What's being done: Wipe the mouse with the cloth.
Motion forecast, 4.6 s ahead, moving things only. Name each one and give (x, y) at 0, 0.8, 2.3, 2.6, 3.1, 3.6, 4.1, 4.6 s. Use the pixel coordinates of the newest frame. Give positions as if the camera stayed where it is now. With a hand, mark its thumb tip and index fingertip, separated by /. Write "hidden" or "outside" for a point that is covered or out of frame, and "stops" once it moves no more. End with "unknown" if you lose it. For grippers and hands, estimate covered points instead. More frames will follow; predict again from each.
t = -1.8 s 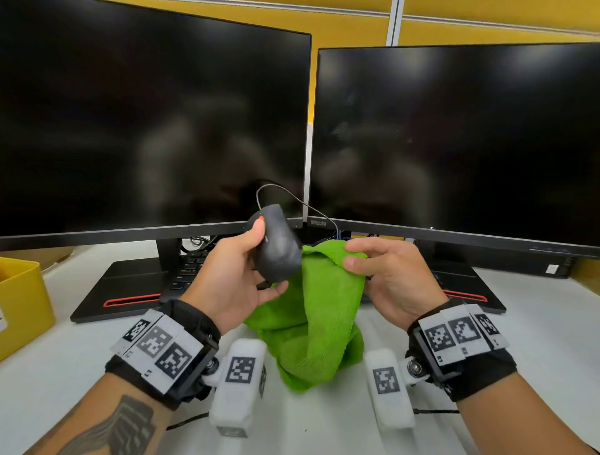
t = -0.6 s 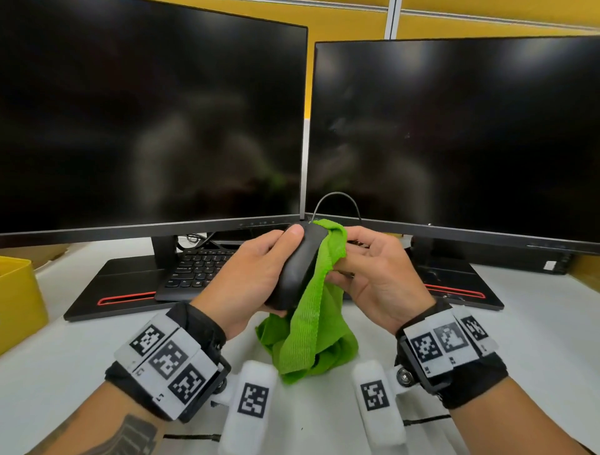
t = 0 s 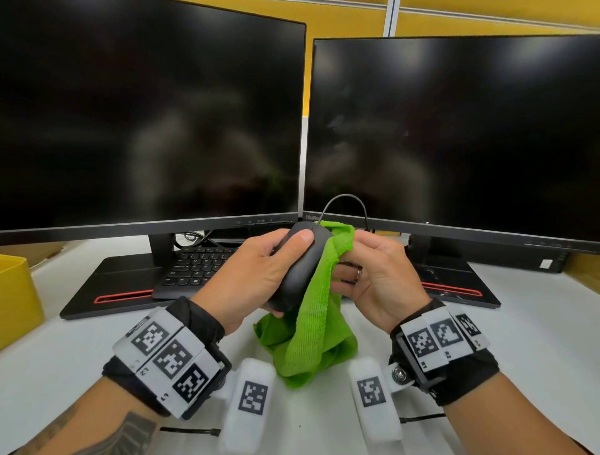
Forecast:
black wired mouse: (299, 265) (296, 267) (298, 268) (298, 266) (289, 252) (303, 263) (289, 245) (294, 250)
green microfiber cloth: (313, 317) (311, 317) (312, 320) (309, 326) (310, 319) (313, 316) (315, 296) (311, 306)
left hand: (308, 231)/(315, 256) (313, 233)/(321, 259) (309, 228)/(319, 258) (304, 223)/(310, 262) (280, 205)/(304, 242) (326, 236)/(309, 248) (304, 279)/(306, 221) (306, 289)/(313, 232)
right hand: (327, 246)/(325, 239) (326, 248)/(328, 249) (323, 252)/(332, 253) (301, 287)/(311, 267) (326, 261)/(330, 251) (336, 236)/(332, 219) (363, 230)/(350, 224) (321, 255)/(325, 239)

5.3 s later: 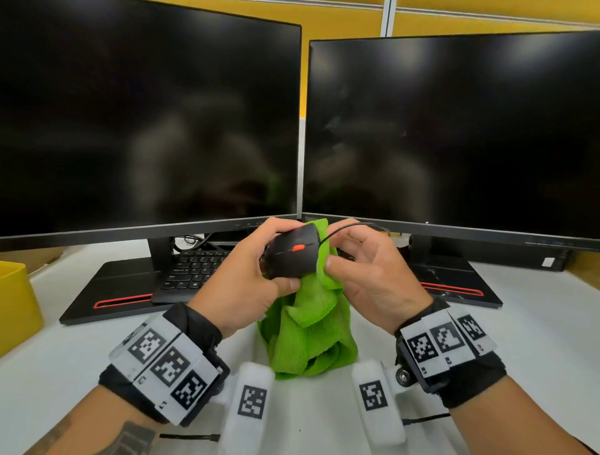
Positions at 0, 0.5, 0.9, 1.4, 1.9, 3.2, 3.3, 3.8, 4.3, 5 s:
black wired mouse: (290, 253) (293, 249) (295, 258) (294, 259) (295, 261) (265, 255) (265, 255) (279, 261) (298, 247) (284, 237)
green microfiber cloth: (310, 311) (308, 304) (312, 309) (313, 308) (324, 302) (374, 290) (373, 290) (370, 290) (332, 306) (325, 308)
left hand: (300, 286)/(310, 233) (302, 283)/(308, 225) (308, 293)/(314, 228) (301, 290)/(307, 236) (302, 293)/(309, 238) (268, 284)/(276, 238) (268, 285)/(278, 239) (282, 294)/(297, 243) (310, 278)/(300, 238) (310, 258)/(280, 237)
right hand: (318, 266)/(320, 245) (327, 252)/(326, 227) (327, 243)/(323, 235) (326, 244)/(323, 236) (350, 223)/(344, 232) (417, 221)/(396, 220) (420, 223)/(394, 222) (413, 221)/(386, 214) (336, 256)/(311, 241) (313, 260)/(308, 251)

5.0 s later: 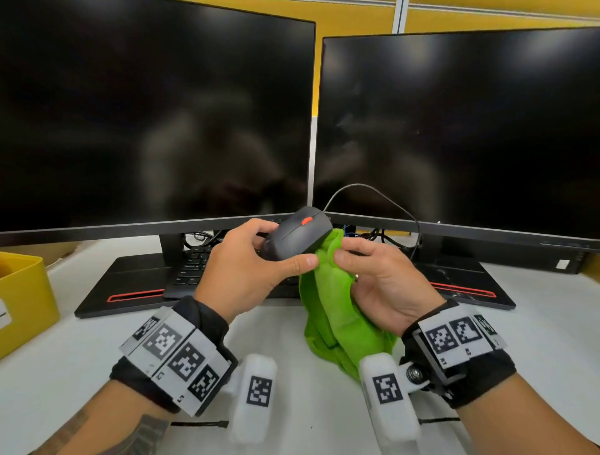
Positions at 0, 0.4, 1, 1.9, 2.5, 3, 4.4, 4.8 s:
black wired mouse: (296, 235) (303, 242) (331, 244) (337, 269) (301, 250) (297, 250) (272, 236) (268, 235)
green microfiber cloth: (337, 306) (335, 306) (348, 304) (327, 320) (335, 300) (331, 310) (292, 299) (291, 301)
left hand: (323, 256)/(292, 234) (322, 275)/(294, 242) (327, 318)/(329, 264) (332, 272)/(339, 255) (309, 253)/(324, 242) (286, 230)/(324, 239) (249, 224)/(288, 228) (248, 221)/(287, 228)
right hand: (326, 258)/(320, 249) (339, 234)/(334, 234) (354, 229)/(334, 222) (347, 245)/(370, 247) (365, 226)/(354, 224) (317, 272)/(304, 250) (298, 248)/(277, 251) (291, 264)/(271, 265)

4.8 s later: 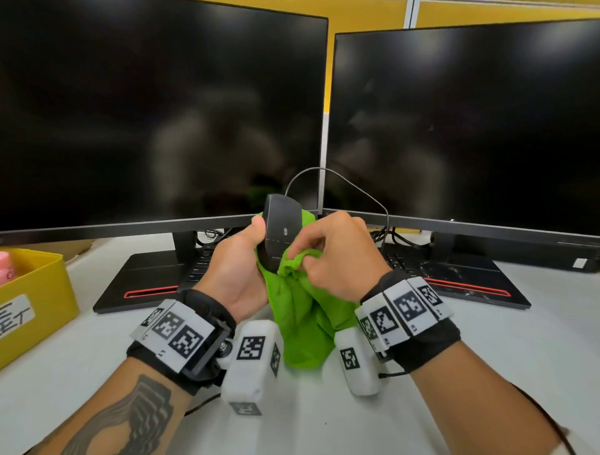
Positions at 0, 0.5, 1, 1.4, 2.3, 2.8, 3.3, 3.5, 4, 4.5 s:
black wired mouse: (280, 233) (302, 244) (286, 235) (288, 237) (283, 236) (276, 233) (285, 238) (292, 241) (300, 248) hidden
green microfiber cloth: (304, 298) (318, 292) (310, 297) (314, 297) (310, 297) (310, 298) (316, 299) (321, 300) (322, 284) (317, 299)
left hand: (261, 220)/(299, 226) (280, 225)/(316, 230) (264, 221)/(305, 228) (266, 221)/(307, 229) (271, 224)/(305, 229) (274, 221)/(311, 226) (274, 224)/(308, 226) (277, 224)/(315, 228) (301, 232)/(314, 223) (299, 210)/(317, 231)
right hand: (304, 262)/(285, 263) (318, 223)/(314, 220) (313, 254)/(303, 254) (320, 240)/(306, 237) (288, 253)/(276, 248) (277, 266)/(279, 248) (315, 277)/(313, 270) (332, 266)/(322, 262) (312, 227)/(316, 221) (288, 269)/(281, 255)

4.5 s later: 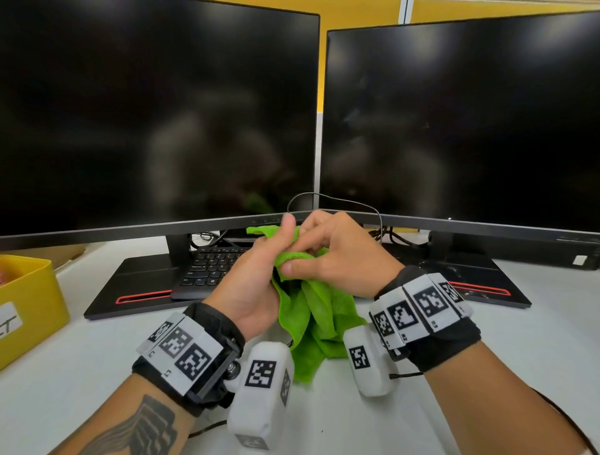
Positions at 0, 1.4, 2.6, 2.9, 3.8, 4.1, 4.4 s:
black wired mouse: hidden (284, 232) (290, 261) (283, 266) (299, 254) (294, 255) (289, 256)
green microfiber cloth: (312, 302) (313, 303) (319, 299) (314, 298) (325, 301) (315, 306) (311, 311)
left hand: (292, 211)/(312, 232) (278, 226)/(322, 235) (268, 221)/(294, 252) (270, 219)/(299, 250) (289, 216)/(319, 250) (328, 282)/(314, 237) (325, 297)/(309, 236)
right hand: (282, 271)/(275, 258) (278, 271)/(275, 251) (315, 229)/(319, 221) (299, 245)/(299, 229) (332, 206)/(327, 204) (333, 210)/(324, 203) (299, 240)/(314, 226)

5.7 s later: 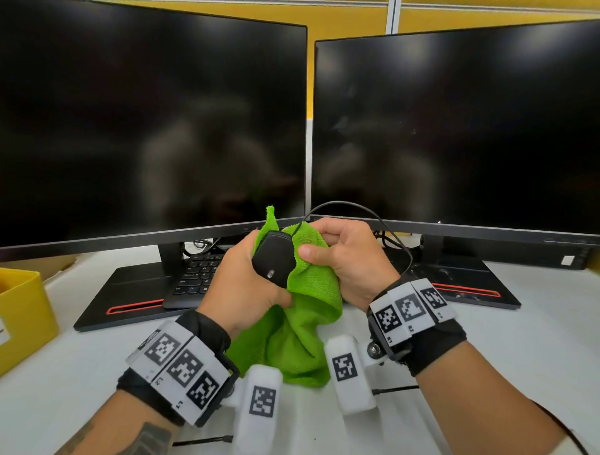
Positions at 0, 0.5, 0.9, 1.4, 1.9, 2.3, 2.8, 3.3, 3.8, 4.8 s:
black wired mouse: (276, 259) (278, 265) (276, 253) (273, 249) (270, 236) (283, 245) (274, 248) (278, 263) hidden hidden
green microfiber cloth: (298, 310) (300, 306) (296, 301) (295, 294) (299, 293) (299, 288) (290, 287) (299, 283) (292, 288) (295, 292)
left hand: (294, 305)/(290, 250) (313, 293)/(302, 248) (296, 279)/(288, 235) (303, 265)/(295, 229) (291, 220)/(304, 216) (306, 234)/(303, 212) (269, 207)/(292, 211) (276, 216)/(295, 223) (281, 223)/(294, 220) (298, 230)/(293, 215)
right hand: (297, 257)/(296, 242) (288, 243)/(305, 240) (305, 241)/(292, 228) (311, 234)/(297, 216) (309, 246)/(301, 233) (306, 240)/(302, 230) (290, 262)/(290, 241) (302, 220)/(287, 221) (288, 257)/(285, 248) (300, 269)/(281, 257)

